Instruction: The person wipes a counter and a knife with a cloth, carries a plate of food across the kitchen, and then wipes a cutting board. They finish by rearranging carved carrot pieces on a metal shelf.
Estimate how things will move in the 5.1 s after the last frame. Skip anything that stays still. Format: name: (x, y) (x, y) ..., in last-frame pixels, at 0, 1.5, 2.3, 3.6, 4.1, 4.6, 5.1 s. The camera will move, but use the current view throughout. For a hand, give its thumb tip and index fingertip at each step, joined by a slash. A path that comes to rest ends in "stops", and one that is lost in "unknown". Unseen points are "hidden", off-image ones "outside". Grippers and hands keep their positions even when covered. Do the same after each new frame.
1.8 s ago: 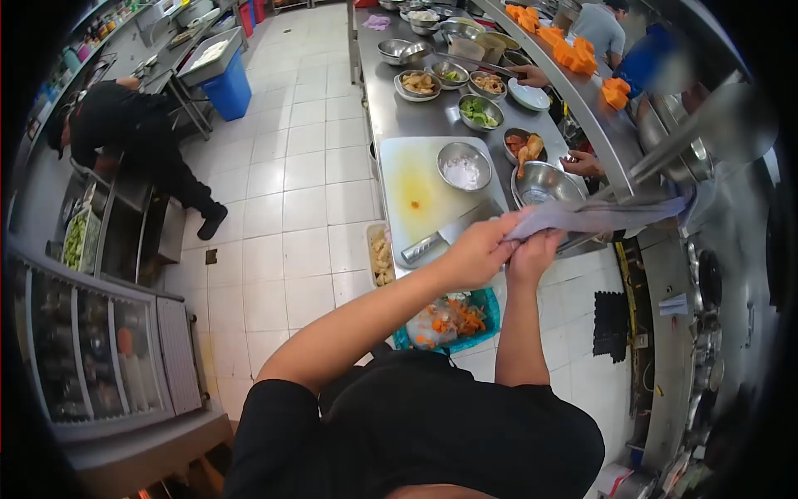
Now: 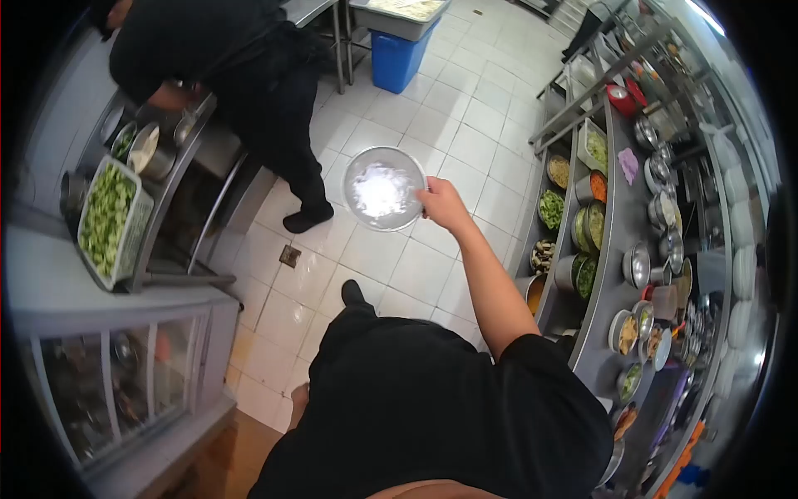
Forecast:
small steel bowl with white residue: (384, 188) outside outside hidden hidden hidden hidden
large empty steel bowl: (637, 266) (637, 266) (637, 266) (655, 225) (656, 138) (649, 135) (649, 135)
left hand: (313, 378)/(311, 376) (281, 18)/(276, 25) outside (624, 157)/(631, 158) (632, 171)/(638, 169) stops
right hand: (415, 191)/(413, 195) outside unknown

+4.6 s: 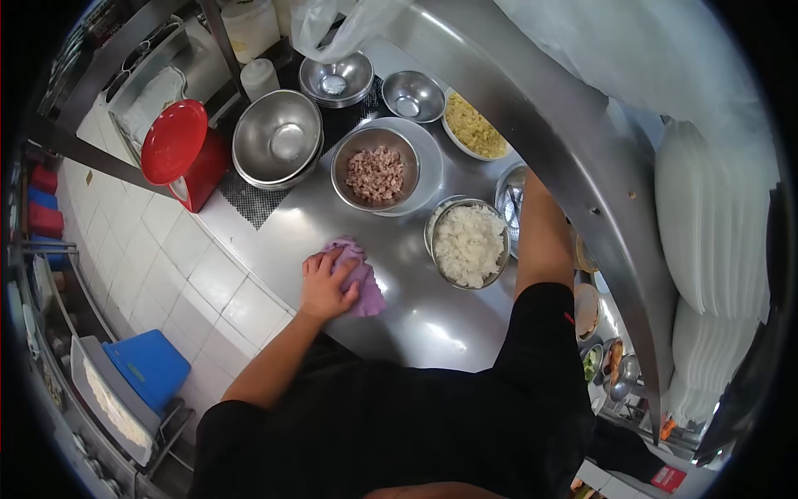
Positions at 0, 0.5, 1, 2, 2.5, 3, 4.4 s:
white plate of fried rice: (475, 127) (473, 128) (486, 120) (176, 290) (159, 309) (144, 335) (51, 289)
small empty steel bowl: (413, 96) (413, 96) (413, 96) (409, 95) (448, 61) (289, 81) hidden
left hand: (354, 285)/(356, 261) (353, 285)/(355, 261) (354, 286)/(355, 261) (156, 339)/(158, 306) (151, 352)/(151, 327) (130, 367)/(133, 343) (56, 308)/(58, 303)
right hand: (485, 129)/(484, 131) (466, 149)/(462, 159) (487, 137)/(485, 127) (399, 123)/(405, 121) (465, 85)/(462, 87) (329, 134)/(326, 131) (101, 188)/(105, 187)

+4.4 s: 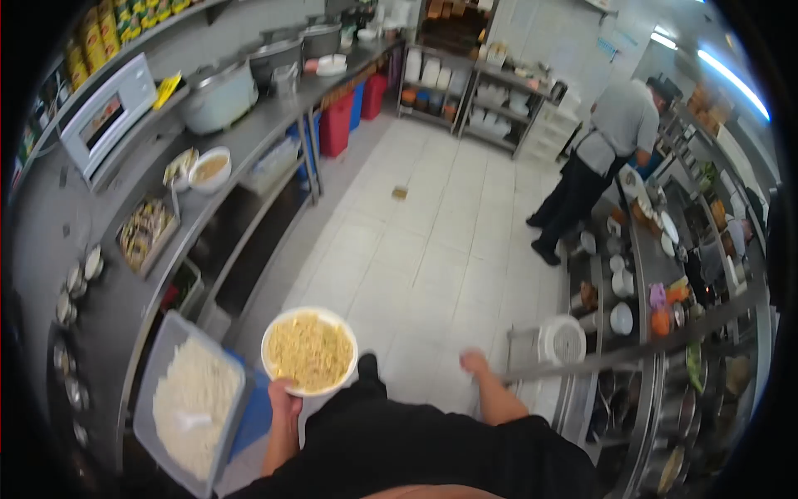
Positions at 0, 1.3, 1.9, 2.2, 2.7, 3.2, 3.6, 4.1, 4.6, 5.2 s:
white plate of fried rice: (309, 351) (361, 86) (357, 60) (353, 54) (352, 55) hidden hidden hidden hidden hidden
left hand: (289, 379)/(289, 353) (347, 95)/(350, 95) (354, 65)/(350, 66) (356, 63)/(351, 65) (454, 180)/(454, 181) (442, 146)/(440, 140) (391, 169)/(395, 165) (350, 235)/(358, 224) (353, 357)/(358, 337) (343, 497)/(335, 479)
right hand: (459, 361)/(459, 362) (420, 157)/(421, 162) (445, 109)/(444, 111) (430, 77)/(431, 80) (361, 112)/(359, 116) (399, 126)/(395, 140) (375, 159)/(375, 182) (340, 221)/(345, 242) (327, 343)/(336, 355) (306, 494)/(321, 478)

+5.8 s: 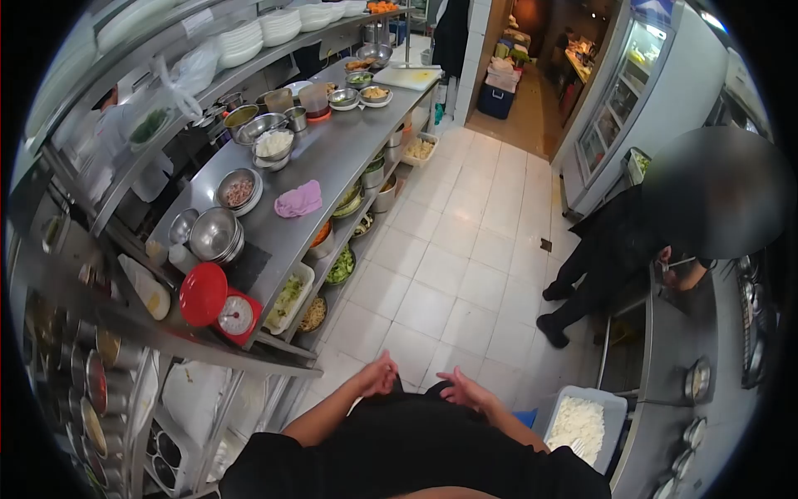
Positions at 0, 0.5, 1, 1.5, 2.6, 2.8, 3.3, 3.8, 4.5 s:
purple cloth: (298, 198) (298, 198) (298, 198) (298, 198) (359, 192) (319, 186) (306, 173) (356, 153) (405, 129)
left hand: (384, 351)/(393, 372) (327, 375)/(326, 373) (357, 277)/(359, 281) (323, 183)/(324, 172) (358, 175)/(357, 170) (322, 168)/(314, 157) (319, 140)/(300, 138) (366, 124)/(365, 121) (404, 103)/(403, 102)
right hand: (458, 366)/(435, 376) (477, 364)/(476, 370) (472, 320)/(471, 328) (493, 367)/(491, 371) (355, 169)/(348, 175) (355, 169)/(353, 173) (481, 207)/(485, 210) (438, 121)/(437, 121) (427, 69)/(425, 68)

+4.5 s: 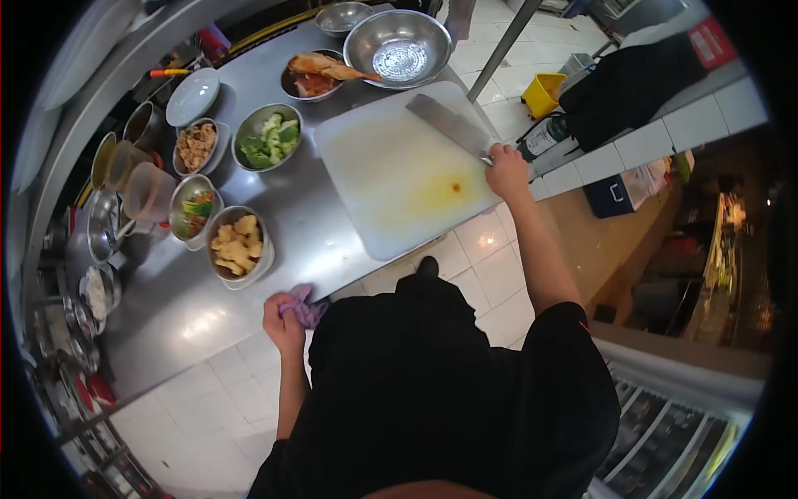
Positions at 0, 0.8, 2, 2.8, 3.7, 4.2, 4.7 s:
purple cloth: (299, 307) (304, 233) (489, 147) (464, 128) (494, 149) (332, 146) (520, 175)
steel cleaver: (456, 130) (518, 154) (564, 117) (557, 141) (547, 112) (575, 128) (487, 87)
left hand: (284, 309)/(289, 300) (318, 225)/(315, 207) (506, 122)/(499, 113) (492, 115)/(493, 110) (510, 147)/(515, 136) (361, 136)/(357, 124) (522, 174)/(528, 169)
right hand: (494, 165)/(494, 155) (530, 184)/(527, 169) (583, 152)/(574, 135) (587, 165)/(589, 162) (576, 145)/(582, 141) (594, 171)/(604, 168) (536, 121)/(543, 113)

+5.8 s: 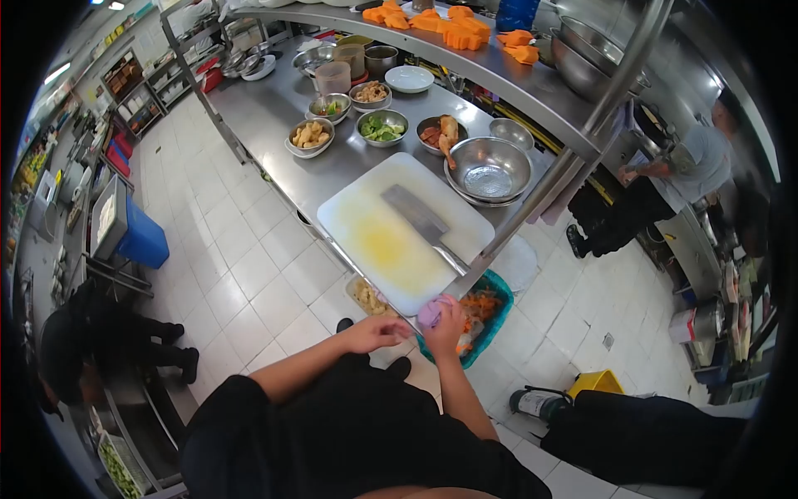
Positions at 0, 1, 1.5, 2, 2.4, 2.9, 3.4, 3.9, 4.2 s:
purple cloth: (435, 313) (407, 248) (407, 248) (407, 248) (403, 248) (403, 244) (404, 240) (404, 221) (404, 221)
carved carrot slices: (389, 19) (389, 19) (389, 19) (394, 19) (398, 25) (422, 35) (422, 29) (424, 31) (427, 37)
left hand: (396, 343)/(407, 331) (255, 345)/(254, 316) (296, 238)/(303, 229) (377, 20)/(397, 4) (380, 24)/(399, 16) (410, 33)/(415, 22) stops
right hand: (427, 318)/(438, 304) (402, 400)/(404, 397) (384, 377)/(387, 378) (430, 258)/(433, 258) (421, 259)/(423, 258) (421, 263)/(424, 261) (421, 263)/(424, 260) (467, 153)/(471, 154) (515, 99)/(520, 99)

